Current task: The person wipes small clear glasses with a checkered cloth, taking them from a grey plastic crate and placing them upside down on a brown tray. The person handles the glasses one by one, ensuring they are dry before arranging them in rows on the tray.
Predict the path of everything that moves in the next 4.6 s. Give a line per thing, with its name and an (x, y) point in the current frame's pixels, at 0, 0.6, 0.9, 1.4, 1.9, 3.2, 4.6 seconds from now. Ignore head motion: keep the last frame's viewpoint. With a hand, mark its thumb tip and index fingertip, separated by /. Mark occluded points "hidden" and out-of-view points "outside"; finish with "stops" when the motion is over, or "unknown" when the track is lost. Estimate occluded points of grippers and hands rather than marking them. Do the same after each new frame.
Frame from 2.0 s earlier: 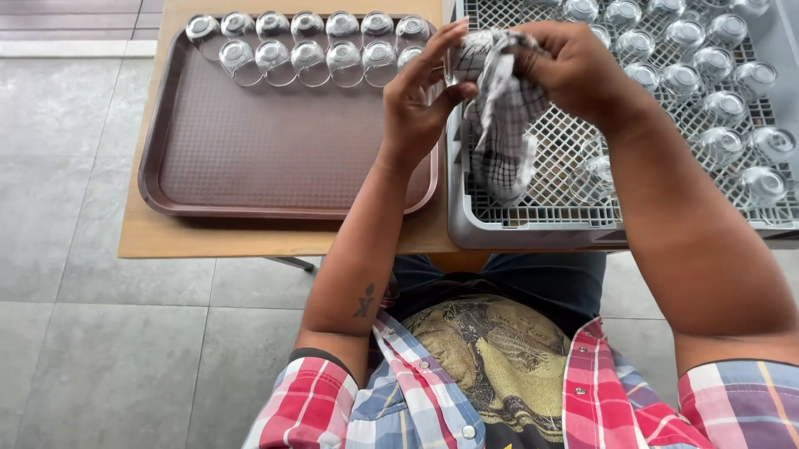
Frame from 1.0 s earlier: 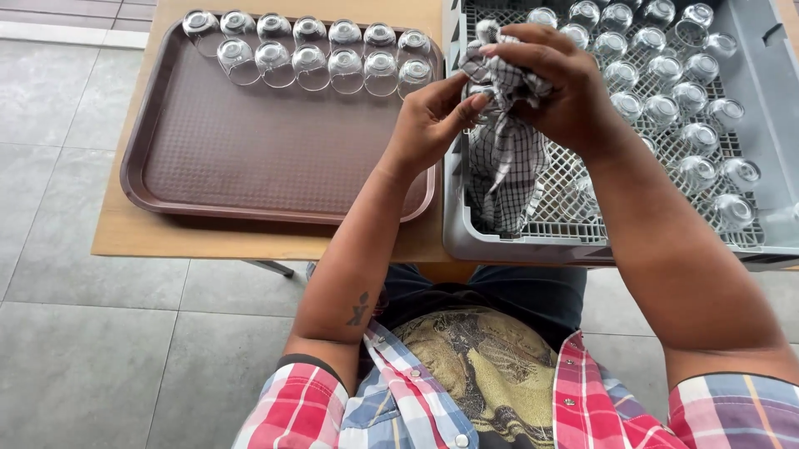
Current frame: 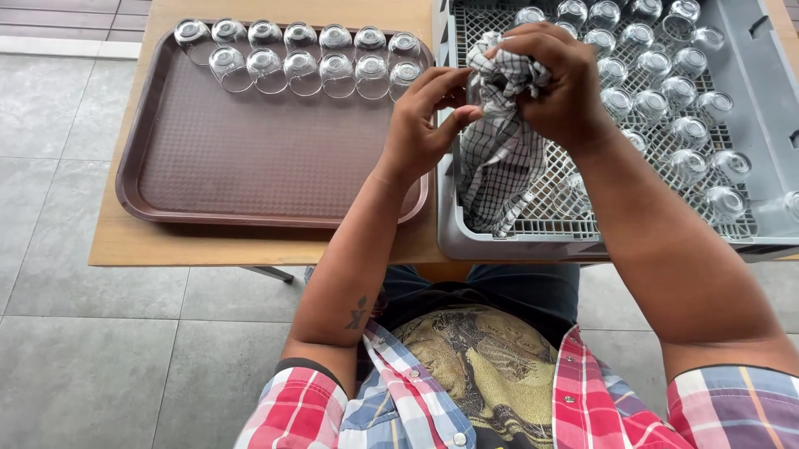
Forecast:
small clear glass: (487, 87) (488, 87) (483, 90) (488, 93) (481, 90) (468, 119) (476, 105)
checkered cloth: (503, 140) (504, 142) (497, 144) (504, 150) (499, 147) (497, 164) (497, 156)
left hand: (478, 112)/(472, 71) (479, 118)/(478, 71) (480, 115)/(481, 75) (480, 119)/(469, 67) (472, 111)/(469, 73) (462, 87)/(433, 129) (464, 99)/(450, 132)
right hand: (498, 70)/(496, 52) (494, 81)/(491, 72) (488, 91)/(486, 70) (488, 89)/(495, 92) (489, 72)/(494, 62) (490, 104)/(471, 76) (485, 96)/(478, 70)

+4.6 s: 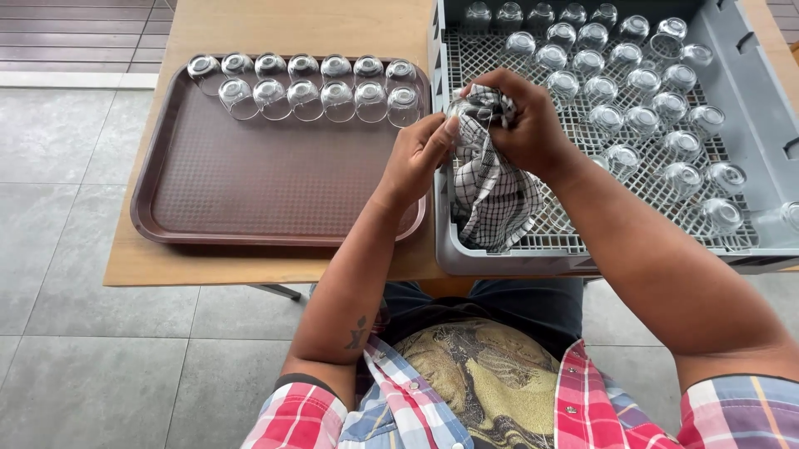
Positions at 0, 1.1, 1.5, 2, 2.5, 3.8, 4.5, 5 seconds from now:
small clear glass: (467, 125) (465, 126) (465, 130) (464, 118) (469, 105) (465, 120) stops
left hand: (453, 120)/(443, 151) (452, 110)/(439, 151) (458, 117)/(435, 143) (455, 115)/(445, 130) (476, 140)/(455, 86) (477, 138)/(458, 86) (464, 129)/(456, 106) (464, 125)/(460, 96)
right hand: (476, 116)/(467, 92) (467, 111)/(468, 91) (465, 116)/(458, 92) (466, 113)/(460, 83) (484, 85)/(488, 63) (475, 107)/(485, 64) (459, 125)/(465, 85) (472, 119)/(463, 82)

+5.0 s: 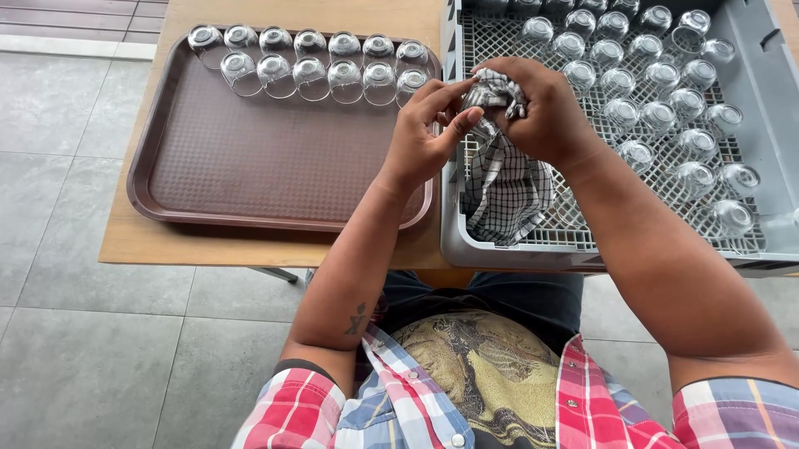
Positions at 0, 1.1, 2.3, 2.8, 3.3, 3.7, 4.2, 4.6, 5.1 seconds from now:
small clear glass: (479, 105) (475, 84) (504, 95) (448, 63) (474, 82) (488, 86) (482, 77) stops
checkered cloth: (506, 165) (505, 138) (518, 165) (514, 134) (503, 157) (507, 154) stops
left hand: (478, 114)/(475, 83) (453, 94)/(459, 66) (488, 132)/(480, 78) (444, 90)/(429, 52) (467, 112)/(451, 71) (475, 115)/(477, 90) (461, 106)/(467, 71) (474, 117)/(461, 60) (475, 115)/(465, 66)
right hand: (485, 108)/(479, 68) (489, 94)/(514, 14) (489, 101)/(493, 102) (509, 65)/(529, 37) (480, 129)/(481, 94) (496, 101)/(499, 96) (489, 107)/(502, 70) (493, 106)/(495, 83) (498, 92)/(502, 87)

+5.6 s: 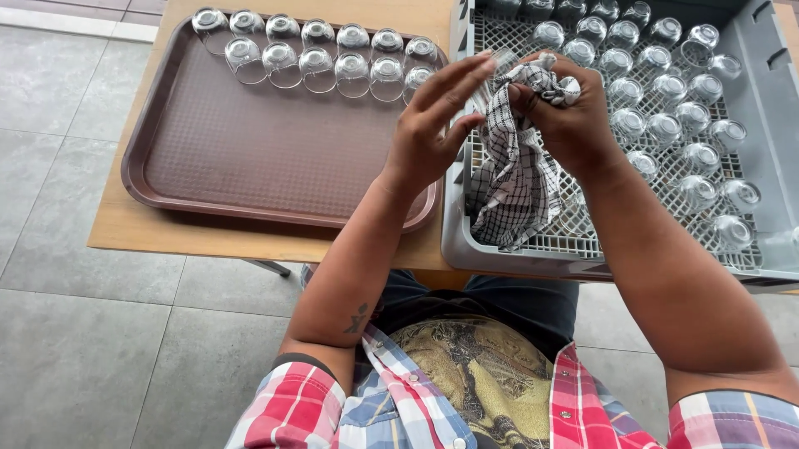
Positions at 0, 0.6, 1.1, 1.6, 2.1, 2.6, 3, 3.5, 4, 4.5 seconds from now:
left hand: (485, 110)/(486, 66) (481, 111)/(464, 51) (477, 104)/(467, 48) (485, 114)/(472, 52) (482, 114)/(488, 68) (484, 117)/(491, 71) (480, 109)/(473, 60) (481, 113)/(476, 59) (468, 100)/(460, 41) (471, 102)/(467, 50)
right hand: (512, 89)/(513, 79) (501, 97)/(510, 84) (495, 105)/(506, 85) (506, 101)/(511, 87) (502, 99)/(504, 85) (509, 92)/(510, 86) (504, 95)/(506, 83) (507, 93)/(509, 88) (494, 105)/(499, 85) (499, 95)/(505, 81)

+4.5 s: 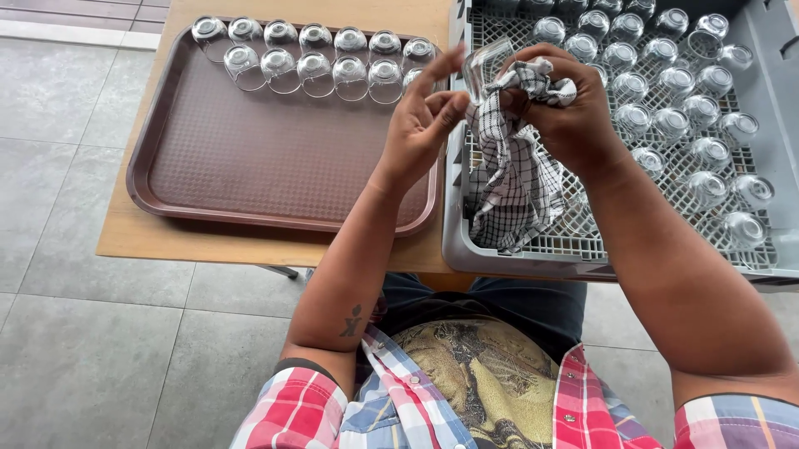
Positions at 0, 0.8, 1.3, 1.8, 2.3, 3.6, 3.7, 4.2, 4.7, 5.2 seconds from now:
small clear glass: (489, 66) (488, 78) (486, 79) (481, 80) (484, 76) (483, 77) (487, 76) (485, 73) (483, 69) (482, 77)
left hand: (467, 104)/(463, 52) (480, 116)/(473, 65) (476, 112)/(469, 62) (472, 110)/(467, 62) (474, 112)/(470, 62) (471, 110)/(467, 66) (476, 110)/(474, 68) (472, 110)/(456, 56) (461, 102)/(454, 53) (465, 105)/(462, 60)
right hand: (496, 97)/(502, 82) (499, 98)/(499, 85) (499, 100)/(502, 85) (498, 102)/(500, 88) (499, 100)/(500, 88) (495, 103)/(497, 87) (500, 95)/(502, 78) (498, 96)/(500, 83) (488, 109)/(492, 86) (486, 115)/(489, 92)

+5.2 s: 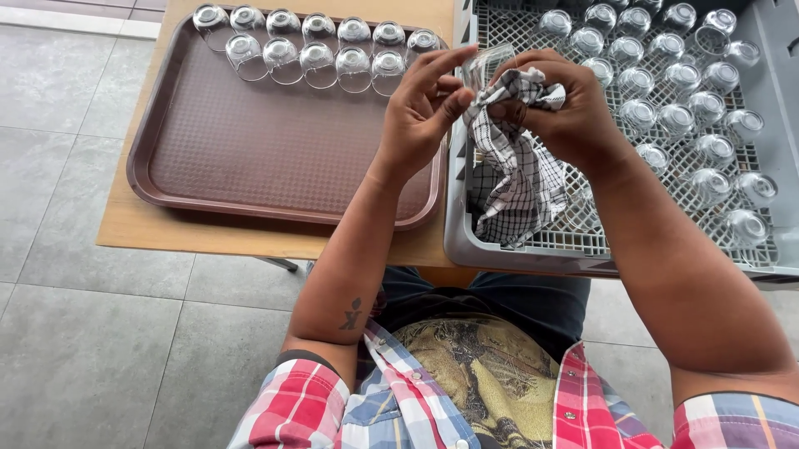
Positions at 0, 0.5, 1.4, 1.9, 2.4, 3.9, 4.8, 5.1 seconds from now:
small clear glass: (489, 69) (492, 66) (491, 66) (493, 62) (483, 64) (483, 67) (481, 60) (472, 76)
checkered cloth: (514, 158) (515, 155) (517, 156) (521, 154) (517, 159) (515, 158) (511, 139) (503, 148)
left hand: (472, 97)/(470, 51) (478, 103)/(475, 56) (482, 109)/(472, 49) (470, 94)/(465, 41) (474, 97)/(468, 46) (471, 94)/(468, 43) (466, 82)/(462, 26) (455, 95)/(457, 51)
right hand: (492, 107)/(496, 84) (495, 103)/(498, 82) (499, 97)/(502, 77) (494, 104)/(500, 76) (500, 99)/(501, 78) (495, 103)/(498, 82) (486, 103)/(490, 88) (483, 124)/(483, 105)

